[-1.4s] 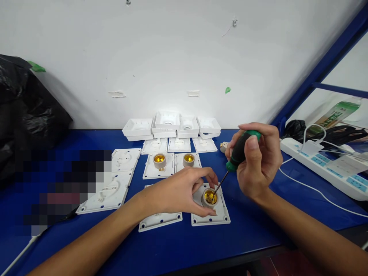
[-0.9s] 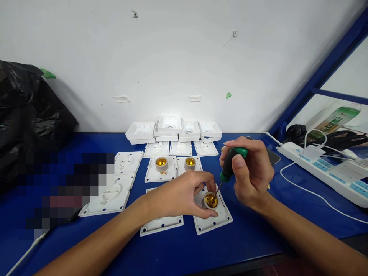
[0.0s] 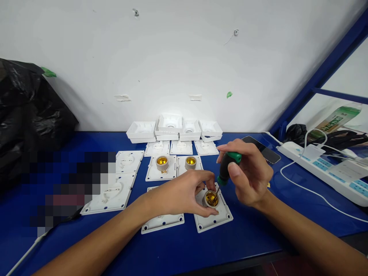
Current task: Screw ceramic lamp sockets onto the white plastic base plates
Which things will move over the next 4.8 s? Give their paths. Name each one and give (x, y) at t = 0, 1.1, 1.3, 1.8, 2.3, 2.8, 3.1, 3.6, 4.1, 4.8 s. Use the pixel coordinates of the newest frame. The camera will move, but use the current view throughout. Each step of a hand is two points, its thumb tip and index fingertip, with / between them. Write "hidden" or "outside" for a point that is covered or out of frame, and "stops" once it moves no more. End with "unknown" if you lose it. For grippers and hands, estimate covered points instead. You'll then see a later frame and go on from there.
right hand: (224, 167)/(219, 151) (221, 176)/(225, 158) (221, 170)/(228, 154) (227, 176)/(224, 157) (231, 171)/(233, 158) (228, 177)/(226, 159) (223, 175)/(228, 158) (218, 172)/(231, 158) (230, 171)/(219, 153) (229, 173)/(227, 156)

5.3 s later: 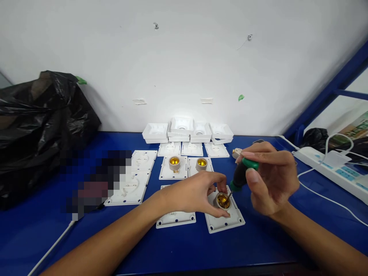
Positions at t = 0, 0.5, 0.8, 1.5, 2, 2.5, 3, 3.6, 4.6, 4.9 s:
green and black screwdriver: (240, 176) (240, 176) (246, 180) (240, 176) (242, 176) (241, 174) (239, 174) (242, 177) (241, 177) (248, 182)
right hand: (244, 173)/(247, 159) (242, 171)/(252, 162) (244, 174)/(259, 166) (243, 173)/(243, 162) (251, 171)/(247, 158) (249, 169)/(245, 157) (237, 170)/(242, 155) (241, 171)/(242, 158) (255, 174)/(239, 161) (242, 177)/(246, 165)

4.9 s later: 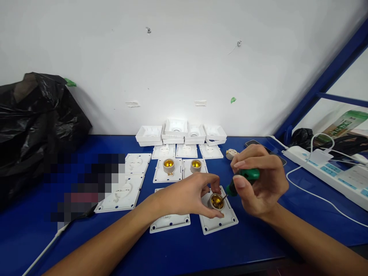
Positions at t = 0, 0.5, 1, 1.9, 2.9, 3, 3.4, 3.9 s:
right hand: (233, 178)/(236, 166) (240, 186)/(238, 165) (250, 183)/(236, 168) (249, 179)/(236, 163) (250, 178)/(235, 161) (249, 178)/(235, 160) (245, 178)/(231, 162) (245, 181)/(232, 164)

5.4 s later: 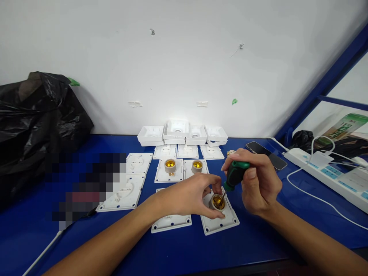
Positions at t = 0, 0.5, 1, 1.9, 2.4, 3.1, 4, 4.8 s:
green and black screwdriver: (234, 176) (235, 176) (233, 174) (240, 181) (237, 180) (236, 178) (239, 165) (239, 152)
left hand: (229, 224)/(219, 199) (230, 223)/(219, 198) (230, 223)/(218, 198) (231, 224)/(219, 198) (229, 223)/(220, 197) (231, 214)/(223, 202) (230, 224)/(223, 202) (221, 221)/(228, 202)
right hand: (248, 174)/(234, 159) (250, 176)/(236, 159) (244, 171)/(231, 155) (228, 176)/(235, 167) (235, 177)/(234, 163) (240, 178)/(232, 161) (253, 160)/(244, 145) (245, 142)/(237, 135)

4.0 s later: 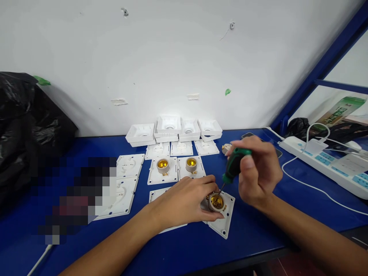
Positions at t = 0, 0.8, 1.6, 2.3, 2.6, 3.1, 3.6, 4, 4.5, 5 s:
green and black screwdriver: (232, 166) (233, 149) (231, 151) (221, 149) (218, 149) (217, 147) (247, 136) (248, 132) (259, 126) (249, 132)
ceramic lamp socket with brass insert: (216, 202) (214, 202) (205, 198) (203, 201) stops
white plastic base plate: (218, 212) (214, 209) (204, 203) (202, 201) stops
white plastic base plate: (159, 199) (159, 199) (159, 199) (159, 199) (163, 220) (164, 218) (168, 214) (166, 207) stops
left hand: (225, 220)/(218, 199) (216, 218)/(224, 199) (201, 206)/(217, 199) unknown
right hand: (246, 159)/(236, 144) (238, 137)/(230, 131) (236, 139)/(228, 133) (219, 143)/(217, 136) (214, 148)/(211, 136) (213, 146)/(210, 132) (239, 130)/(240, 118) (243, 126)/(245, 115) (253, 120)/(255, 109) (244, 126)/(245, 115)

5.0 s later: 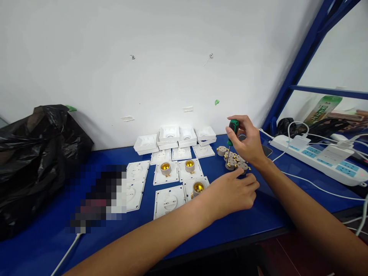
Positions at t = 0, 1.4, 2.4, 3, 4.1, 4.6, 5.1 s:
green and black screwdriver: (232, 134) (221, 146) (208, 157) (203, 161) (205, 152) (216, 144) (215, 145)
ceramic lamp socket with brass insert: (198, 188) (198, 188) (198, 188) (198, 188) hidden (165, 205) (154, 212)
white plastic base plate: (196, 191) (196, 191) (196, 191) (196, 191) hidden (163, 213) (161, 216)
white plastic base plate: (170, 202) (173, 205) (170, 212) (161, 212) (192, 192) (210, 197) (210, 197)
ceramic lamp socket with brass insert: hidden (163, 197) (163, 210) (155, 210) (183, 186) (209, 193) (209, 193)
left hand: (246, 191)/(248, 192) (172, 197)/(166, 186) (171, 224)/(173, 201) (158, 222)/(160, 202) (194, 205)/(189, 180) (213, 208)/(201, 182) (163, 211)/(164, 205)
right hand: (227, 130)/(227, 121) (215, 142)/(215, 134) (202, 155)/(202, 145) (198, 160)/(199, 147) (200, 152)/(209, 141) (210, 143)/(220, 133) (208, 146)/(217, 136)

